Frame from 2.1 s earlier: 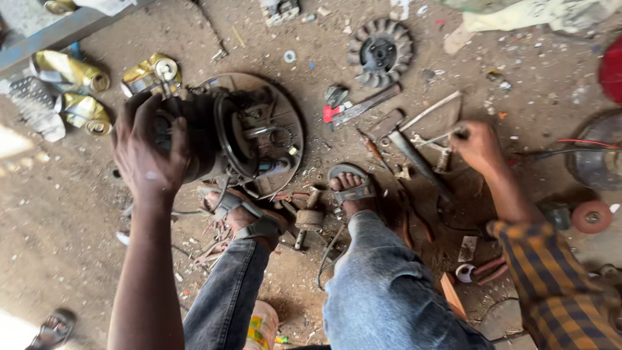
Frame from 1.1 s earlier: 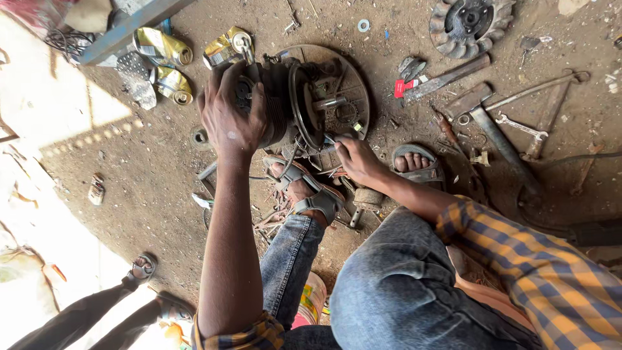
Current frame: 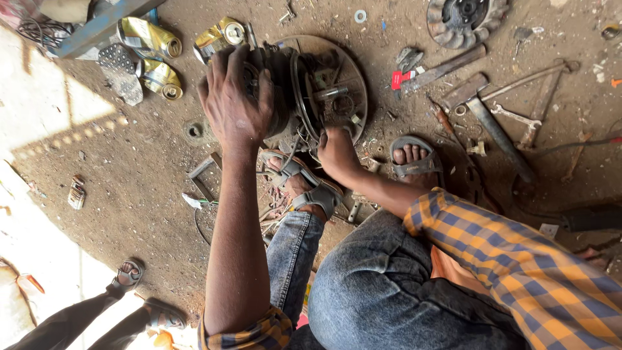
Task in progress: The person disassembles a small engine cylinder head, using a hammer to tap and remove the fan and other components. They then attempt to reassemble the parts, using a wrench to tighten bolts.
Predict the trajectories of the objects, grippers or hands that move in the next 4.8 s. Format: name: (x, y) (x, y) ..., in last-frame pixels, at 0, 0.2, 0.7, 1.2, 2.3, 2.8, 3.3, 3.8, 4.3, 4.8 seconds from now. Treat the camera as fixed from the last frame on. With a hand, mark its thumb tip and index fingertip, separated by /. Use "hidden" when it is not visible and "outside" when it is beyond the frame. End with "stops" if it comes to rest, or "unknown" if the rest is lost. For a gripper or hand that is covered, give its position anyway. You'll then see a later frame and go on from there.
right hand: (324, 140)/(324, 150) (325, 138)/(324, 148) (326, 133)/(326, 139) (330, 127)/(332, 120) (322, 136)/(325, 147) (326, 143)/(326, 147) (325, 142)/(325, 137) (340, 127)/(345, 130) (338, 137)/(334, 131) (332, 125)/(341, 133)

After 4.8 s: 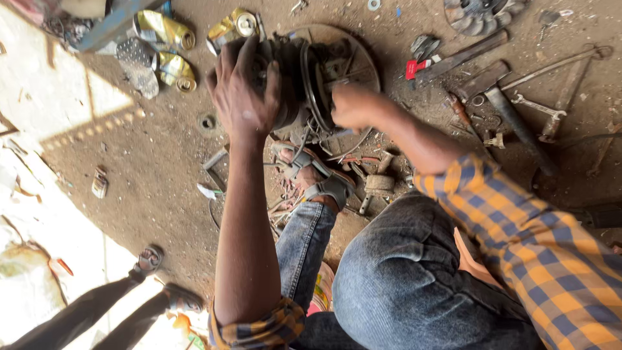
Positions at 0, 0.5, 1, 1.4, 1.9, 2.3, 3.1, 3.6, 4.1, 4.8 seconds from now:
small metal wrench: hidden hidden hidden (345, 122) hidden hidden hidden hidden (345, 105) (340, 101)
right hand: (341, 113)/(350, 121) (341, 132)/(338, 123) (345, 93)/(341, 89) (349, 130)/(348, 131) (339, 128)/(342, 132) (335, 104)/(337, 113) (328, 118)/(330, 119) (352, 115)/(348, 110) (333, 112)/(334, 102) (330, 109)/(330, 106)

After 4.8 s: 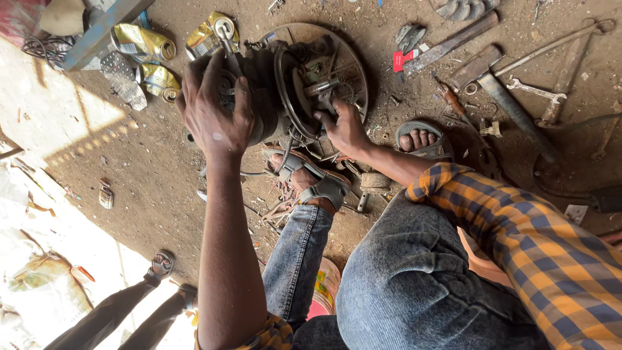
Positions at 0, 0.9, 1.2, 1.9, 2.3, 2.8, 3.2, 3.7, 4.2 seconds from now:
small dark engine with finned cylinder: (264, 95) (265, 91) (264, 89) (264, 88) (265, 87) (265, 85) (264, 85) (264, 88) (263, 83)

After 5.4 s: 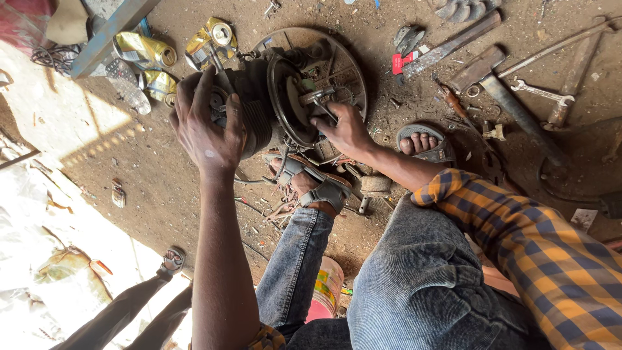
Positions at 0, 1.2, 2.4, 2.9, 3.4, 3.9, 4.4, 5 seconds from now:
small dark engine with finned cylinder: (259, 105) (259, 104) (250, 113) (249, 117) (253, 115) (251, 121) (250, 118) (250, 112)
small metal wrench: (327, 111) (332, 107) (261, 42) (260, 49) hidden hidden hidden (275, 46)
left hand: (238, 97)/(209, 67) (237, 99)/(210, 67) (232, 105)/(203, 75) (233, 106)/(205, 72) (238, 108)/(208, 73) (236, 103)/(211, 71) (250, 105)/(231, 83) (225, 100)/(206, 71)
right hand: (329, 106)/(320, 113) (323, 113)/(321, 112) (299, 63)/(301, 59) (298, 67)/(291, 59) (301, 63)/(301, 61) (300, 69)/(302, 61) (307, 70)/(309, 59) (276, 65)/(291, 50)

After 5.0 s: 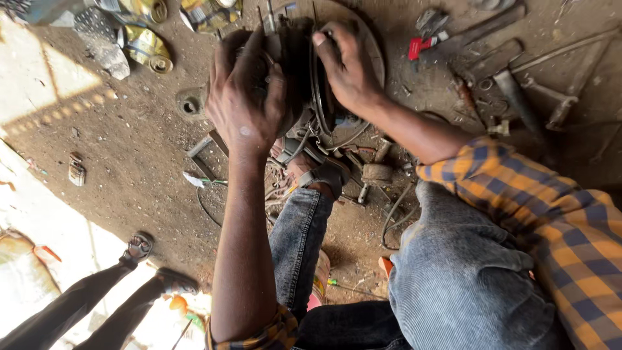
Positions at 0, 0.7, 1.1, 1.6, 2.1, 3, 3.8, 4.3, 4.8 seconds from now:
small dark engine with finned cylinder: (295, 78) (298, 111) (288, 106) hidden hidden (329, 99) (322, 99) stops
small metal wrench: (316, 21) hidden hidden hidden (382, 109) (350, 10) hidden hidden (396, 44)
left hand: (274, 60)/(258, 25) (311, 77)/(291, 58) (304, 69)/(283, 52) unknown
right hand: (318, 40)/(327, 30) (342, 49)/(345, 44) (352, 34)/(350, 25) (351, 45)/(344, 53) (374, 99)/(383, 107) (341, 15)/outside outside/(358, 5) (375, 105)/(371, 125) (401, 25)/(390, 22)

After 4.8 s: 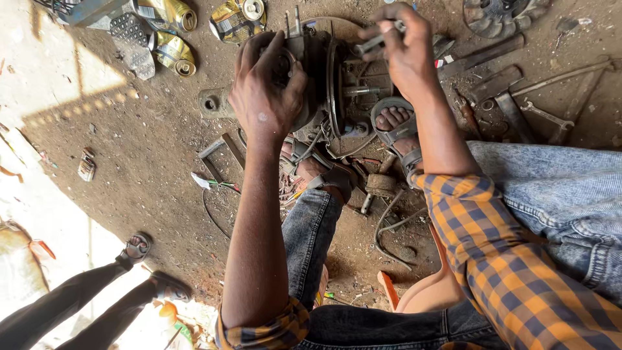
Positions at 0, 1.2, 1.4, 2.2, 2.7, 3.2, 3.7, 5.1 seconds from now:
small metal wrench: (379, 40) (347, 26) (338, 30) (326, 21) (338, 40) (333, 33) hidden (327, 38)
right hand: (383, 22)/(373, 19) (343, 16)/(339, 2) (331, 15)/outside (320, 12)/outside (335, 44)/(328, 32) (347, 54)/(342, 46) (353, 78)/(350, 69) (330, 42)/(327, 20)

